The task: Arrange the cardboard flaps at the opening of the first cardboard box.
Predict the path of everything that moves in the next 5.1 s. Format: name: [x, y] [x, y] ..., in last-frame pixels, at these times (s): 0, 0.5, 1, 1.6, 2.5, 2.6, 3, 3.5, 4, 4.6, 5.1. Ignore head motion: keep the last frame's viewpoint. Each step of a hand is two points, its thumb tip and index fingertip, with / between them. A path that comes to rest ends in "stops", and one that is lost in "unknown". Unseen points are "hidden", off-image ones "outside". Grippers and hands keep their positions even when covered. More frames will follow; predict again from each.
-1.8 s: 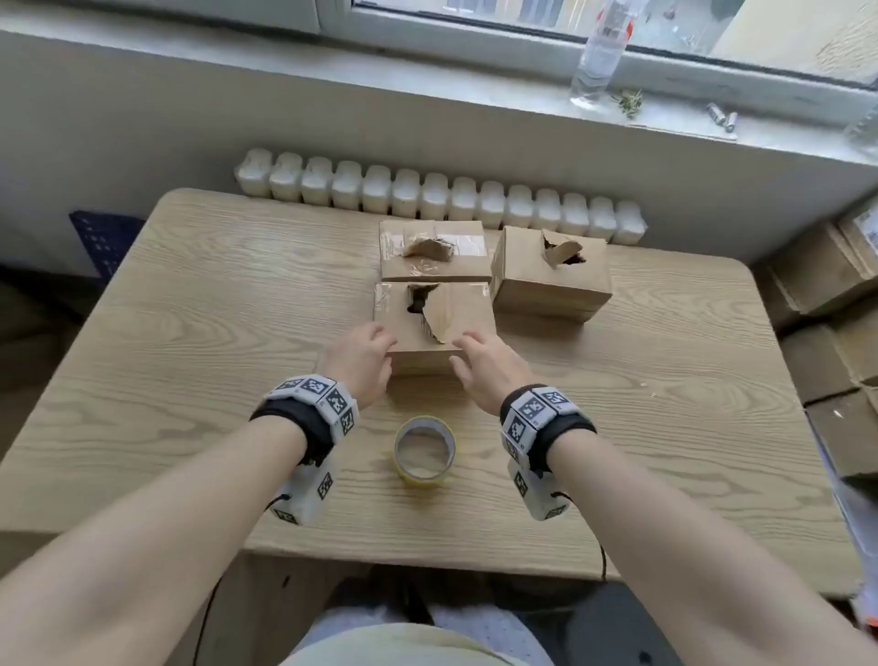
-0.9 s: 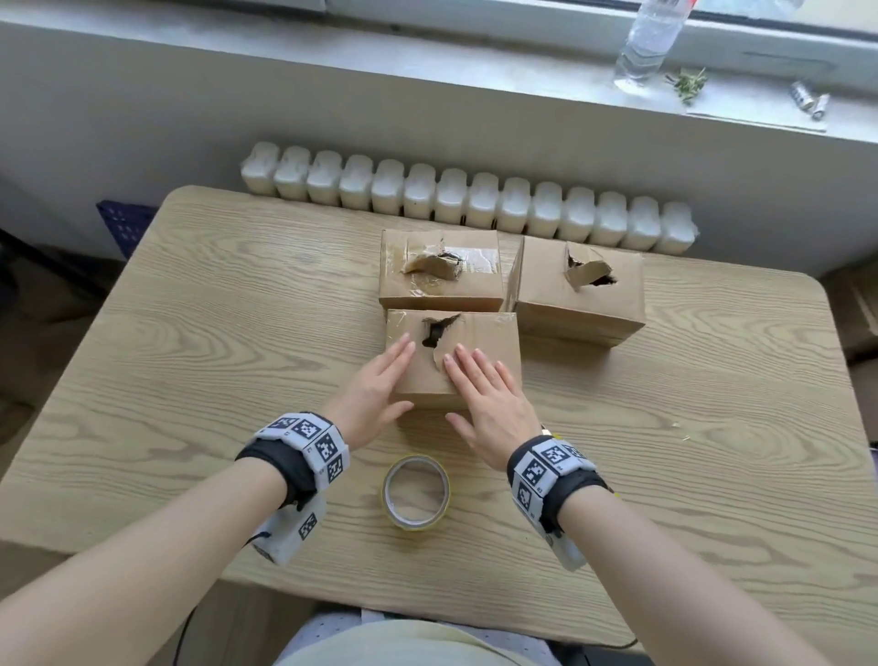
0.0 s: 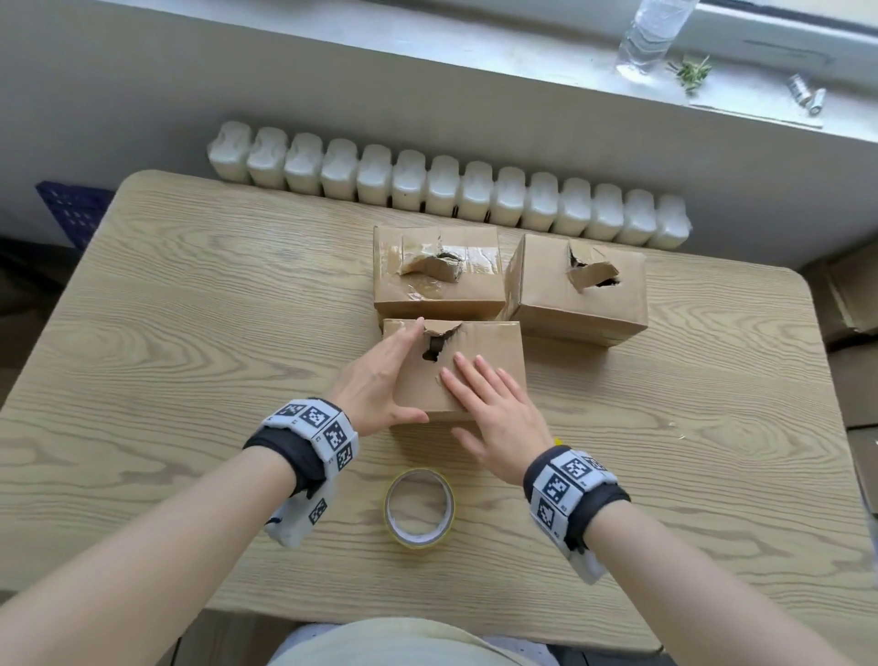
left hand: [428, 416]/[419, 315] [425, 419]/[431, 346] [413, 379]/[418, 349] [417, 349]/[425, 346] [421, 412]/[416, 326] [422, 411]/[414, 329] [413, 423]/[422, 343] [413, 355]/[413, 348] [432, 352]/[422, 360] [423, 352]/[416, 359] [420, 354]/[395, 345]
right hand: [452, 430]/[444, 367] [445, 429]/[449, 364] [444, 394]/[438, 355] [451, 369]/[446, 342] [429, 346]/[430, 349] [426, 356]/[434, 367] [451, 378]/[432, 352] [450, 388]/[448, 345] [460, 389]/[440, 349] [439, 401]/[441, 367] [438, 403]/[439, 354]

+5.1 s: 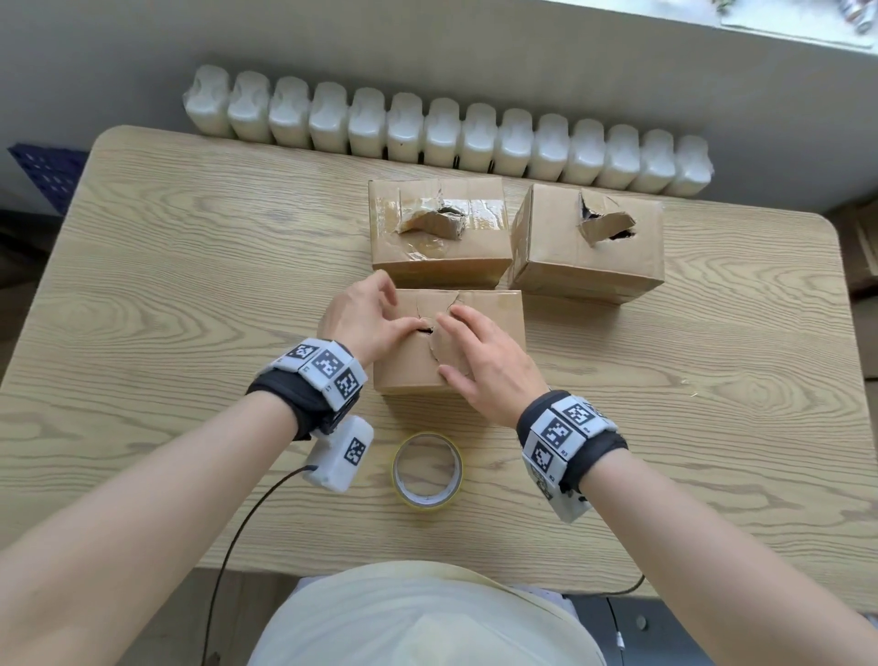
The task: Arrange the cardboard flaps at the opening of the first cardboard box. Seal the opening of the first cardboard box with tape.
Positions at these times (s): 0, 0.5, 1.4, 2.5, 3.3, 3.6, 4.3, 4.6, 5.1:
cardboard box with torn top: [450, 339] [451, 346] [459, 361] stops
yellowish roll of clear tape: [428, 470] [428, 470] [428, 470] [428, 470] [423, 458] [381, 458] [382, 345] [387, 333] [385, 335]
left hand: [423, 318]/[396, 310] [416, 395]/[427, 325] [433, 354]/[438, 347] [426, 394]/[435, 336] [408, 497]/[393, 493] [367, 487]/[352, 472] [368, 375]/[350, 366] [377, 366]/[363, 355] [375, 379]/[368, 369]
right hand: [443, 369]/[443, 318] [437, 381]/[436, 326] [453, 389]/[466, 349] [449, 413]/[446, 365] [440, 406]/[445, 352] [449, 405]/[443, 355] [456, 376]/[442, 344] [430, 341]/[431, 339] [427, 359]/[435, 340]

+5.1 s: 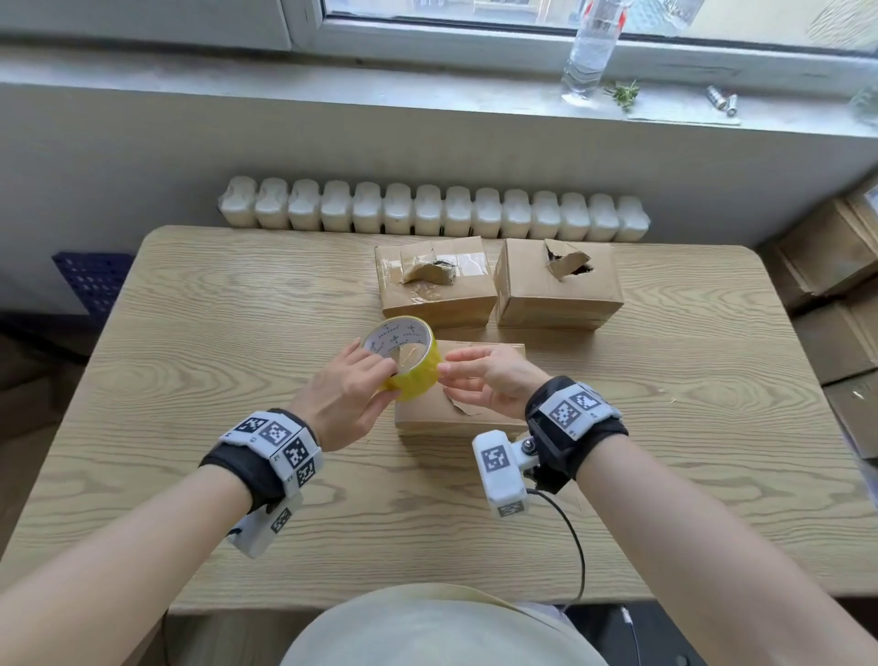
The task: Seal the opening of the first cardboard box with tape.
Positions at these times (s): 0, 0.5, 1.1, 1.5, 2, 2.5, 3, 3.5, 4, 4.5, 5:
yellowish roll of clear tape: [402, 356] [399, 365] [394, 360] [373, 360] stops
left hand: [397, 390]/[389, 385] [397, 390]/[382, 386] [404, 358]/[372, 368] [398, 332]/[374, 347] [409, 339]/[378, 346] [413, 342]/[385, 347] [415, 343]/[386, 348] [414, 344]/[385, 351] [399, 341]/[396, 343] [398, 349]/[391, 349] [404, 345]/[397, 342]
right hand: [438, 372]/[443, 358] [439, 362]/[443, 365] [467, 343]/[467, 350] [490, 344]/[491, 351] [491, 349]/[495, 360] [495, 348]/[501, 355] [446, 359]/[456, 316] [453, 392]/[476, 341] [427, 411]/[441, 349] [430, 413]/[441, 350] [500, 389]/[495, 367]

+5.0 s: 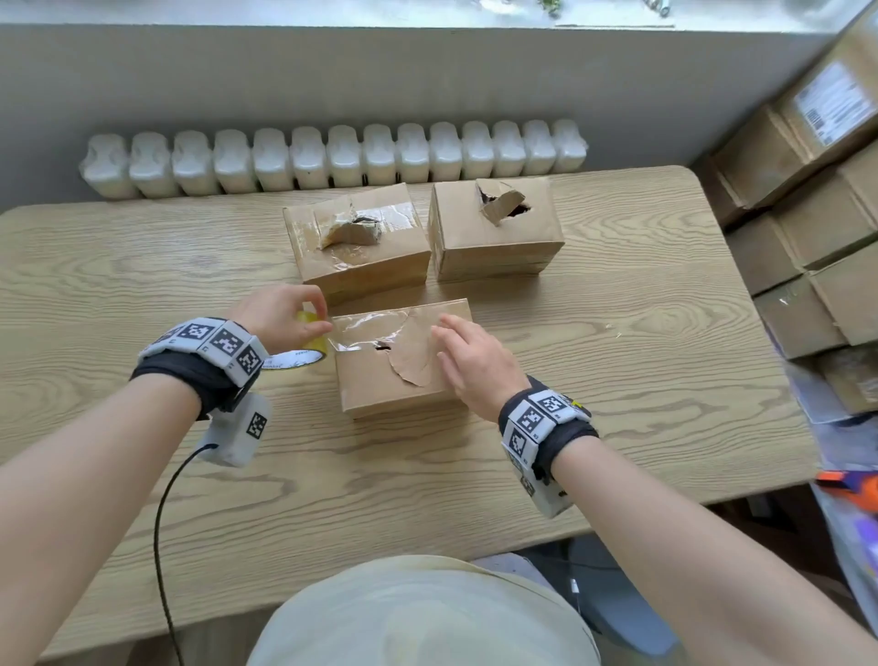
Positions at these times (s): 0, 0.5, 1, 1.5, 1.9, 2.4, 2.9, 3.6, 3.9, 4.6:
yellowish roll of clear tape: [295, 342] [285, 356] [283, 357] [285, 360] [284, 357] [280, 350] [275, 356] [267, 368] [257, 375] [285, 389]
black and yellow utility knife: [573, 405] [525, 387] [511, 336] [357, 376] [333, 375] [329, 408] [477, 349] [475, 365] [472, 372] [456, 405]
left hand: [333, 321]/[324, 318] [324, 332]/[317, 331] [323, 333]/[314, 329] [316, 322]/[311, 327] [313, 320]/[312, 326] [307, 314]/[307, 319] [307, 319]/[301, 324] [288, 333]/[288, 338] [276, 340]/[280, 344] [306, 361]/[322, 351]
right hand: [444, 354]/[438, 331] [509, 396]/[520, 372] [499, 337]/[511, 321] [347, 346]/[349, 361] [327, 344]/[334, 365] [322, 376]/[335, 395] [463, 332]/[476, 320] [479, 380]/[487, 358] [452, 335]/[446, 317] [336, 353]/[338, 359]

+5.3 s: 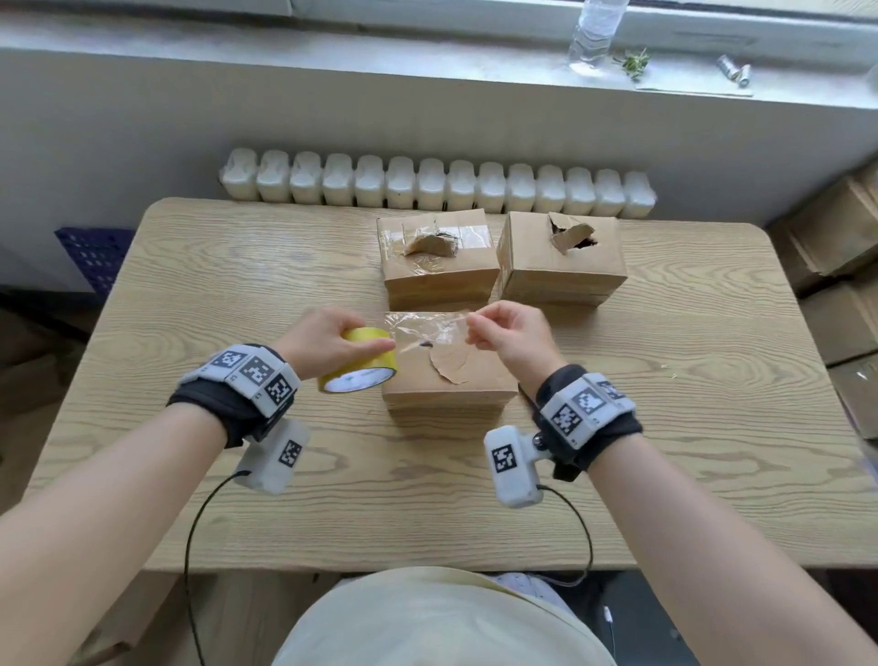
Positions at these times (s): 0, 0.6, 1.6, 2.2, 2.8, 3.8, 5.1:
yellowish roll of clear tape: [358, 363] [352, 363] [357, 362] [359, 362] [355, 364] [339, 366] [344, 368]
black and yellow utility knife: [527, 368] [527, 368] [527, 368] [527, 368] [527, 368] [542, 389] [405, 389]
left hand: [396, 344]/[362, 360] [394, 340]/[349, 355] [404, 341]/[357, 349] [405, 345]/[376, 323] [393, 343]/[386, 343] [383, 354]/[374, 354] [381, 341]/[374, 345]
right hand: [464, 321]/[465, 327] [473, 344]/[483, 359] [474, 340]/[484, 352] [474, 345]/[494, 347] [408, 401]/[409, 345] [534, 407]/[548, 378] [397, 375]/[393, 392]

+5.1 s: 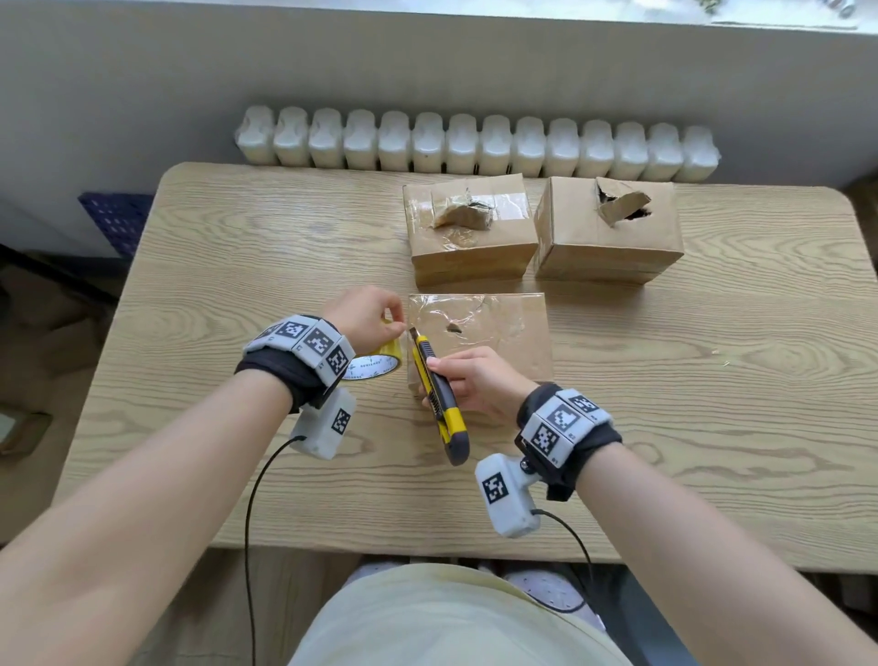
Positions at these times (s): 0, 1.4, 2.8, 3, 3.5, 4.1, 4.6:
yellowish roll of clear tape: [369, 353] [372, 356] [351, 372] [329, 383] [348, 390] [385, 429] [414, 454]
black and yellow utility knife: [439, 394] [575, 393] [575, 410] stops
left hand: [409, 324]/[401, 328] [408, 337]/[398, 336] [389, 372]/[384, 349] [364, 388]/[364, 363] [375, 388]/[389, 358] [425, 421]/[427, 367] [436, 438]/[436, 407]
right hand: [425, 364]/[421, 382] [560, 391]/[581, 381] [413, 402]/[400, 347] [409, 415]/[384, 366] [383, 359]/[385, 351] [416, 387]/[419, 391] [465, 406]/[469, 413]

